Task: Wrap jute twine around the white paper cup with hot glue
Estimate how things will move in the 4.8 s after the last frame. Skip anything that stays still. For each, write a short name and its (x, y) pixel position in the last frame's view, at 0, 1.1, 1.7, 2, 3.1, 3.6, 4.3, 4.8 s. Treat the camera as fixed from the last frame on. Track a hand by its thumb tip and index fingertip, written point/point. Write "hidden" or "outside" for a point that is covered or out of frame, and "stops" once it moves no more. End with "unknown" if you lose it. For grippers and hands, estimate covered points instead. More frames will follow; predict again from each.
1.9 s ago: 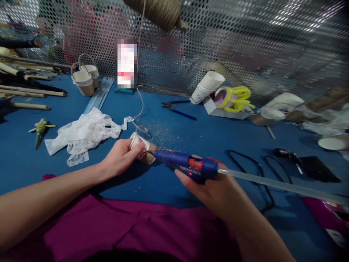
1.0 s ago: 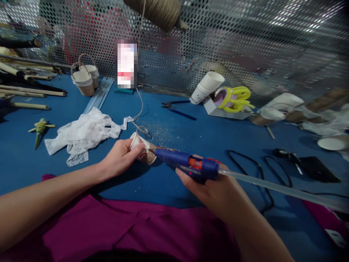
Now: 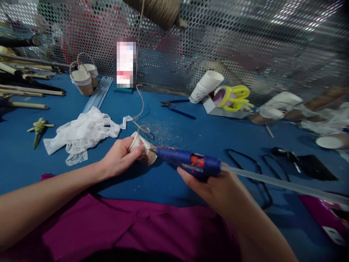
blue hot glue gun: (191, 162) hidden (202, 165) (203, 164) (206, 164) (201, 167) (209, 164) (210, 154)
left hand: (143, 146)/(143, 154) (144, 147)/(143, 155) (144, 150)/(141, 162) (144, 150)/(141, 162) (144, 151)/(140, 163) (143, 149)/(143, 157) (144, 155)/(139, 167) (145, 157)/(139, 170)

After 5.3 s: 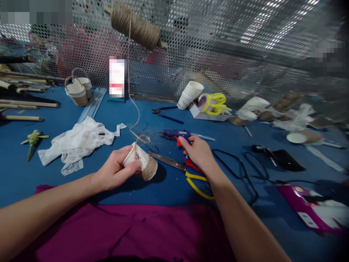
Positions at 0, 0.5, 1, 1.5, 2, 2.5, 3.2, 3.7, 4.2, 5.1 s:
white paper cup partly wrapped in twine: (142, 162) (150, 181) (149, 180) (149, 185) (148, 174) (148, 173) (149, 173) (149, 173) (146, 162) (146, 159)
jute twine strand: (139, 115) (143, 118) (153, 118) (134, 126) (147, 121) (153, 118) (151, 120) (151, 121) (140, 122) (137, 123)
left hand: (139, 161)/(135, 173) (147, 183)/(140, 197) (148, 178)/(140, 194) (150, 181)/(141, 195) (149, 170)/(147, 181) (149, 167)/(149, 177) (146, 172)/(143, 185) (147, 173)/(140, 187) (143, 165)/(144, 174) (147, 176)/(153, 163)
right hand: (180, 137)/(183, 144) (154, 155)/(152, 138) (180, 137)/(178, 148) (156, 160)/(148, 154) (158, 153)/(157, 157) (160, 150)/(162, 154) (155, 153)/(159, 160) (151, 155)/(155, 162) (159, 154)/(151, 156) (148, 170)/(151, 149)

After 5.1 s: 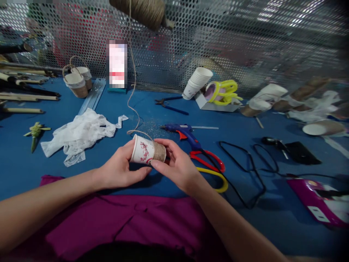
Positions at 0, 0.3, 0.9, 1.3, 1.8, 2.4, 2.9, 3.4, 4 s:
white paper cup partly wrapped in twine: (148, 151) (149, 152) (150, 154) (146, 151) (142, 153) (140, 150) stops
blue hot glue gun: (184, 132) (184, 132) (184, 132) (184, 132) (184, 132) (183, 130) (198, 134) (184, 155) (181, 159)
left hand: (149, 168)/(155, 155) (149, 168)/(157, 157) (150, 175)/(158, 167) (150, 151)/(148, 149) (147, 146)/(144, 151) (142, 145)/(141, 152) (140, 143)/(140, 151) stops
right hand: (151, 162)/(154, 141) (151, 162)/(154, 142) (158, 155)/(157, 143) (152, 162)/(153, 146) (148, 164)/(148, 148) (186, 140)/(190, 137) (183, 145)/(180, 147) (172, 164)/(182, 174) (174, 165)/(173, 167)

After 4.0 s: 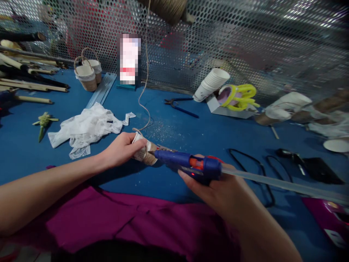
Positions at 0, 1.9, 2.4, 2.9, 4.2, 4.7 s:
blue hot glue gun: (191, 164) (195, 163) (195, 164) (197, 162) (195, 157) (194, 164)
right hand: (182, 169)/(181, 171) (187, 173)/(180, 177) (200, 173)/(180, 174) (191, 169)/(183, 174) (186, 164)/(189, 175) (183, 172)/(185, 179)

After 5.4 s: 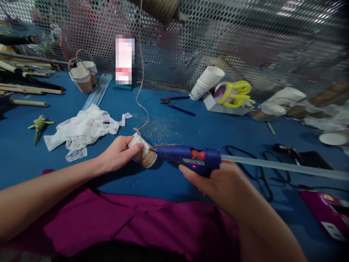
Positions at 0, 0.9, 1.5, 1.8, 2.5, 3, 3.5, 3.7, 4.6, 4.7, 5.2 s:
white paper cup partly wrapped in twine: (143, 151) (142, 150) (144, 151) (145, 151) (154, 171) (152, 166) (154, 167) (155, 168) (154, 167) (153, 167) (151, 164)
blue hot glue gun: (191, 157) (196, 151) (199, 147) (198, 127) (194, 133) stops
jute twine strand: (141, 105) (141, 105) (141, 105) (141, 105) (148, 106) (166, 104) (162, 107) (159, 108) (156, 111) stops
left hand: (144, 145)/(144, 153) (145, 144)/(145, 152) (144, 146)/(142, 155) (144, 148)/(144, 156) (154, 171)/(147, 180) (157, 158)/(154, 165) (156, 161)/(154, 169) (155, 162)/(154, 169) (150, 169)/(144, 180) (151, 171)/(144, 181) (158, 167)/(149, 171)

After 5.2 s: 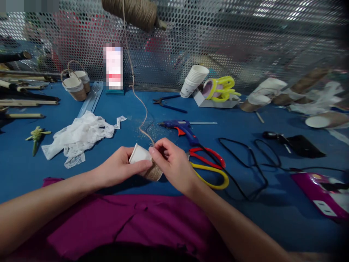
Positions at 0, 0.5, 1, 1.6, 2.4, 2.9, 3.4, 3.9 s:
white paper cup partly wrapped in twine: (146, 162) (141, 155) (139, 151) (138, 148) (138, 149) (140, 151) stops
blue hot glue gun: (183, 129) (183, 129) (183, 129) (180, 126) (182, 130) (178, 145) (177, 147) (178, 148)
jute twine strand: (146, 111) (139, 108) stops
scissors with red and yellow handles: (198, 162) (199, 160) (196, 152) (188, 151) stops
left hand: (152, 163)/(145, 169) (146, 157)/(146, 156) (145, 154)/(143, 152) (143, 153)/(143, 151) (142, 155)/(141, 153) (142, 157)/(144, 157) (143, 157)/(146, 156) (143, 157)/(147, 155)
right hand: (150, 149)/(154, 154) (159, 152)/(160, 149) (185, 154)/(177, 150) (186, 132)/(186, 126) (173, 144)/(174, 147) (175, 159)/(190, 168) (176, 163)/(181, 171) (176, 164)/(182, 172)

